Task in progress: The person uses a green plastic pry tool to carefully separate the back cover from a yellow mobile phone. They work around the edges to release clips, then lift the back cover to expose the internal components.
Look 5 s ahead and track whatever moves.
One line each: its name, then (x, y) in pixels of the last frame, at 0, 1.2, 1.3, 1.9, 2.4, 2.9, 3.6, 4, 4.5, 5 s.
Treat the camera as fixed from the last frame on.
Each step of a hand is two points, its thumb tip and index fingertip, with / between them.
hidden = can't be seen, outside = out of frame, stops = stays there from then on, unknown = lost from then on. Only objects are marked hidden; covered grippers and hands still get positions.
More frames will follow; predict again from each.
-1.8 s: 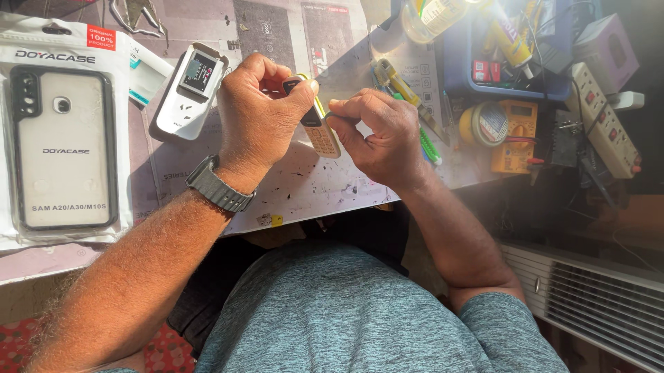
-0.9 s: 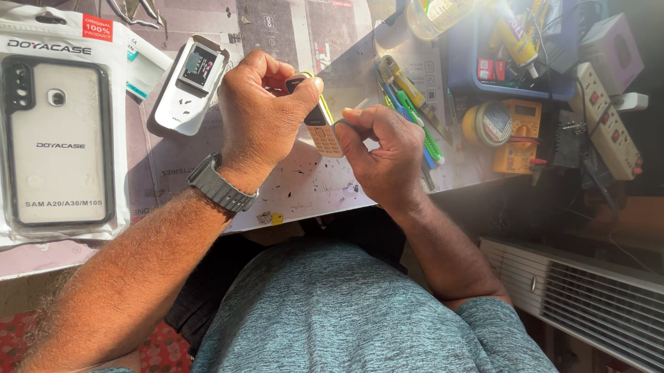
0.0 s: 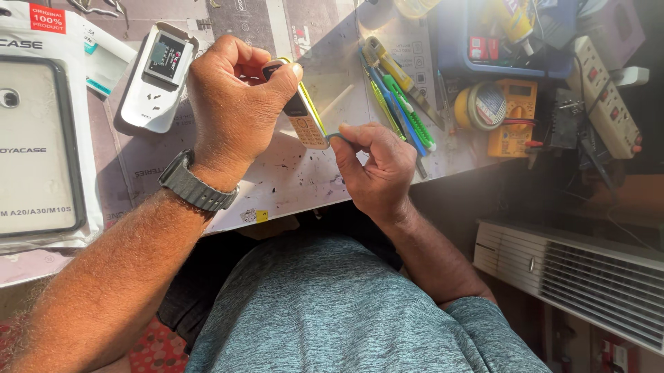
white keypad phone body: (299, 110) (300, 90) (294, 81) (294, 83) (292, 77) (292, 78) (290, 80) (288, 80) stops
yellow phone back cover: (310, 104) (307, 89) (301, 81) (302, 78) (299, 67) (299, 70) (298, 72) stops
blue-green plastic pry pick: (334, 137) (337, 135) (334, 128) (333, 112) (327, 109) (329, 103) (333, 112) (332, 113) (334, 118) (333, 123)
left hand: (295, 65)/(270, 66) (319, 103)/(291, 42) (312, 93)/(283, 33) (310, 81)/(278, 27) (312, 79)/(279, 23) (310, 76)/(282, 23) (307, 77)/(275, 25) (305, 77)/(275, 28) (303, 75)/(272, 27) (300, 69)/(269, 27)
right hand: (334, 139)/(344, 130) (327, 143)/(329, 127) (327, 136)/(328, 121) (331, 120)/(330, 115) (324, 117)/(325, 109) (328, 108)/(327, 107) (326, 117)/(330, 113) (326, 118)/(329, 115) (330, 123)/(330, 123) (330, 130)/(330, 133)

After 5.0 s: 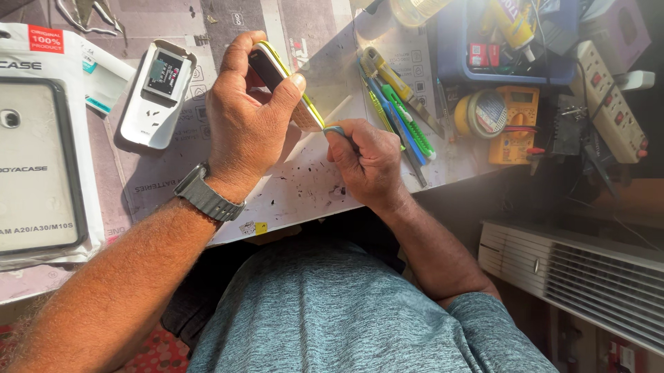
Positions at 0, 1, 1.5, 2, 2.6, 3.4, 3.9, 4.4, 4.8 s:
white keypad phone body: (285, 87) (281, 90) (300, 76) (323, 99) (337, 120) (329, 104) (318, 102) (317, 102) (303, 94)
yellow phone back cover: (294, 82) (286, 83) (311, 73) (336, 96) (345, 117) (343, 102) (334, 89) (326, 94) (312, 88)
blue-green plastic pry pick: (334, 130) (332, 130) (342, 124) (365, 117) (366, 117) (356, 111) (363, 105) (354, 111) (344, 121)
left hand: (300, 77)/(269, 35) (285, 72)/(261, 35) (325, 92)/(282, 17) (331, 124)/(332, 60) (323, 122)/(346, 90) (332, 125)/(345, 82) (337, 142)/(316, 71) (345, 143)/(317, 77) (338, 137)/(305, 70)
right hand: (331, 136)/(331, 139) (326, 133)/(327, 132) (338, 131)/(339, 129) (361, 123)/(360, 115) (361, 120)/(361, 128) (359, 116)/(344, 103) (367, 116)/(356, 111) (356, 119)/(344, 107) (343, 132)/(337, 119)

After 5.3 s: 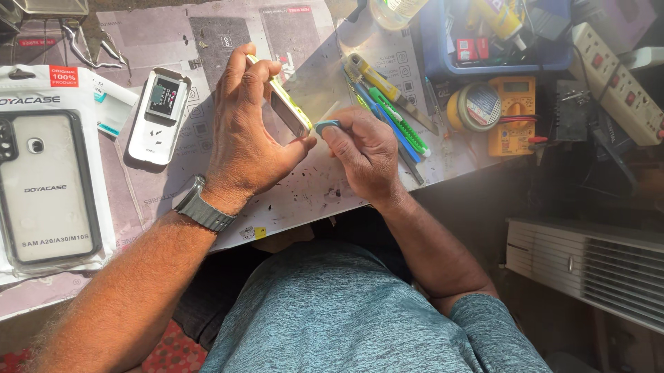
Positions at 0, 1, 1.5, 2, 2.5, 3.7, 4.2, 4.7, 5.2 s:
white keypad phone body: (282, 104) (286, 107) (287, 106) (291, 106) (292, 105) (293, 107) (295, 110) (305, 127) (304, 130)
yellow phone back cover: (289, 100) (292, 102) (293, 101) (298, 100) (298, 101) (300, 105) (300, 112) (314, 133) (312, 136)
blue-green plastic pry pick: (326, 124) (325, 132) (327, 132) (331, 132) (334, 132) (336, 132) (330, 138) (327, 126) (327, 132)
left hand: (313, 141)/(272, 63) (318, 145)/(279, 66) (316, 143)/(280, 63) (322, 146)/(283, 64) (328, 150)/(285, 67) (323, 148)/(283, 69) (317, 155)/(292, 74) (320, 172)/(313, 92) (319, 178)/(313, 96)
right hand: (329, 131)/(325, 130) (323, 137)/(324, 140) (327, 135)/(328, 140) (329, 136)/(331, 140) (334, 135)/(336, 139) (335, 137)/(336, 132) (314, 157)/(326, 126) (309, 164)/(312, 110) (315, 168)/(312, 121)

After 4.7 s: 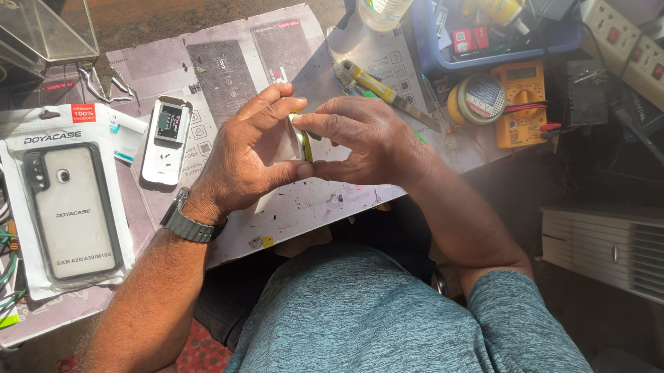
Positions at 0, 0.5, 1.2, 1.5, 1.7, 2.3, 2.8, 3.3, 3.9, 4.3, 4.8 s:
white keypad phone body: (297, 137) (297, 139) (286, 124) stops
yellow phone back cover: (306, 142) (305, 145) (291, 125) (292, 122) (292, 121) (291, 119) (288, 119) (288, 116) (291, 120) (292, 122) (295, 125)
blue-green plastic pry pick: (314, 135) (317, 140) (317, 139) (328, 139) (323, 140) (322, 145) (318, 141) (312, 128) (302, 117) (296, 108) (288, 89)
left hand: (313, 179)/(302, 102) (315, 185)/(304, 106) (303, 166)/(273, 79) (308, 160)/(274, 80) (311, 157)/(275, 82) (308, 153)/(269, 81) (303, 154)/(270, 85) (304, 152)/(270, 83) (302, 158)/(258, 75) stops
right hand: (302, 172)/(296, 120) (309, 175)/(299, 131) (315, 169)/(306, 129) (327, 148)/(328, 128) (321, 151)/(322, 132) (319, 150)/(321, 137) (314, 145)/(316, 135) (307, 132)/(310, 123) (298, 121)/(297, 114) (293, 113)/(292, 101) (285, 95)/(285, 86)

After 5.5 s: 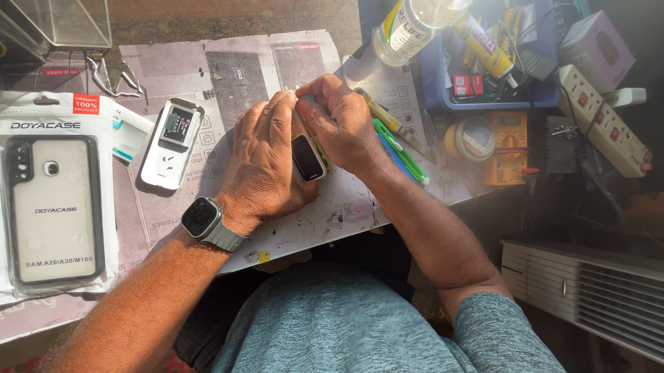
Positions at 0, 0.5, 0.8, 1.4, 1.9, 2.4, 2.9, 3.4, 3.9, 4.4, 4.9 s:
white keypad phone body: (306, 147) (306, 149) (308, 148) (300, 143) (305, 144) (305, 145) (301, 148) (275, 120) (240, 99) (312, 187) (304, 180)
yellow phone back cover: (320, 149) (320, 148) (320, 145) (310, 135) (317, 139) (320, 141) (327, 139) (329, 133) (337, 126) (335, 96) (257, 114)
blue-green plastic pry pick: (307, 98) (305, 93) (339, 118) hidden hidden hidden hidden hidden hidden (371, 156) (371, 156)
left hand: (314, 182)/(288, 94) (315, 180)/(287, 93) (317, 184)/(295, 96) (320, 177)/(289, 94) (321, 184)/(297, 93) (307, 187)/(303, 96) (303, 191)/(309, 102) (265, 159)/(281, 80) (203, 100)/(248, 69) (302, 163)/(305, 162) (291, 157)/(301, 145)
right hand: (302, 102)/(298, 94) (303, 97)/(298, 89) (334, 123)/(332, 113) (331, 141)/(305, 133) (330, 147)/(307, 116) (332, 148)/(310, 107) (345, 145)/(316, 108) (355, 136)/(316, 108) (369, 133)/(349, 108) (357, 80)/(352, 54) (334, 99)/(341, 71)

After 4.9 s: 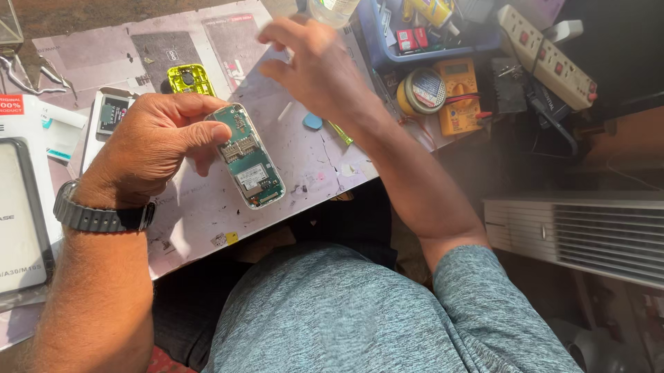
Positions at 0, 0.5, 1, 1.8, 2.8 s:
white keypad phone body: (246, 155) (238, 139) (225, 123) (240, 136) (257, 138)
blue-green plastic pry pick: (312, 121) (312, 121) (307, 128) (337, 91) (337, 91)
bunch of cutters and screwdrivers: (340, 128) (323, 90) (341, 90) (366, 92) (366, 92)
left hand: (225, 133)/(237, 121) (217, 118)/(225, 104) (198, 99)/(206, 85) (223, 112)/(230, 104) (43, 42)/(17, 36)
right hand: (266, 71)/(268, 40) (311, 128)/(307, 105) (313, 140)/(313, 115) (274, 143)/(265, 114) (252, 142)/(253, 114)

